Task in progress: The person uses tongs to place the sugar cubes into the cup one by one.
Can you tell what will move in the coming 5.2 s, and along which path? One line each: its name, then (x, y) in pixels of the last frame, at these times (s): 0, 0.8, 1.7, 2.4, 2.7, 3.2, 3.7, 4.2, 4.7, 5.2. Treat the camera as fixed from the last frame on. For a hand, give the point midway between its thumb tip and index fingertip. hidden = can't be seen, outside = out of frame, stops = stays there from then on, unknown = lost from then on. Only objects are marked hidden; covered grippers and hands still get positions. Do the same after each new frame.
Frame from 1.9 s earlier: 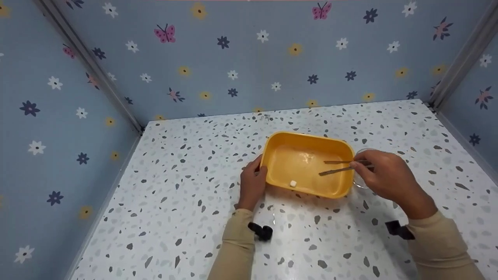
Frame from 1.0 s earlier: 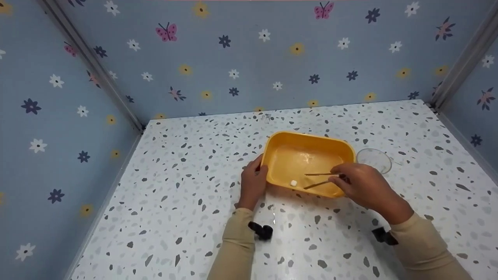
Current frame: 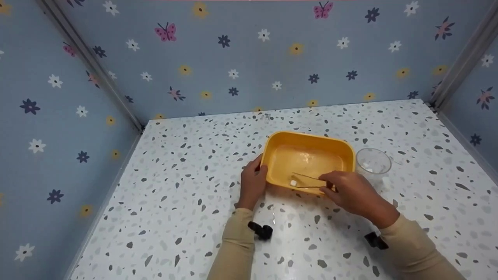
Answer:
metal tongs: (316, 183) (315, 184) (315, 184) (318, 178) (320, 175) (325, 171) (330, 168) (334, 166) (339, 163) (347, 160)
white sugar cube: (293, 183) (293, 183) (293, 182) (297, 176) (298, 174) (303, 169) (307, 165) (311, 163) (316, 159) (324, 156)
right hand: (313, 183) (315, 184) (315, 183) (320, 177) (321, 174) (327, 170) (331, 167) (336, 164) (342, 161) (350, 157)

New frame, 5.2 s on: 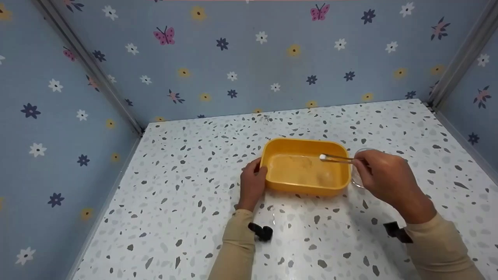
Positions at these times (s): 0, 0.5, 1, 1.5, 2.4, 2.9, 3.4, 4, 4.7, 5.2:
metal tongs: (345, 160) (357, 155) (364, 153) (379, 150) (387, 162) (391, 158) (385, 154) (362, 167) (345, 180) (338, 184)
white sugar cube: (322, 156) (333, 152) (341, 149) (356, 147) (365, 164) hidden hidden hidden hidden hidden
right hand: (348, 158) (360, 152) (369, 150) (384, 148) (393, 156) (396, 153) (391, 150) (365, 162) (344, 175) (336, 180)

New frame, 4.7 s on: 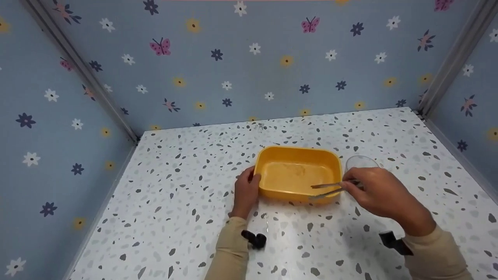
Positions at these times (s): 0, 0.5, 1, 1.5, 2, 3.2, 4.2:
metal tongs: (336, 187) (329, 191) (328, 196) (313, 207) (311, 211) (310, 219) (311, 221)
right hand: (335, 182) (327, 187) (325, 191) (310, 201) (308, 204) (317, 220) (318, 219)

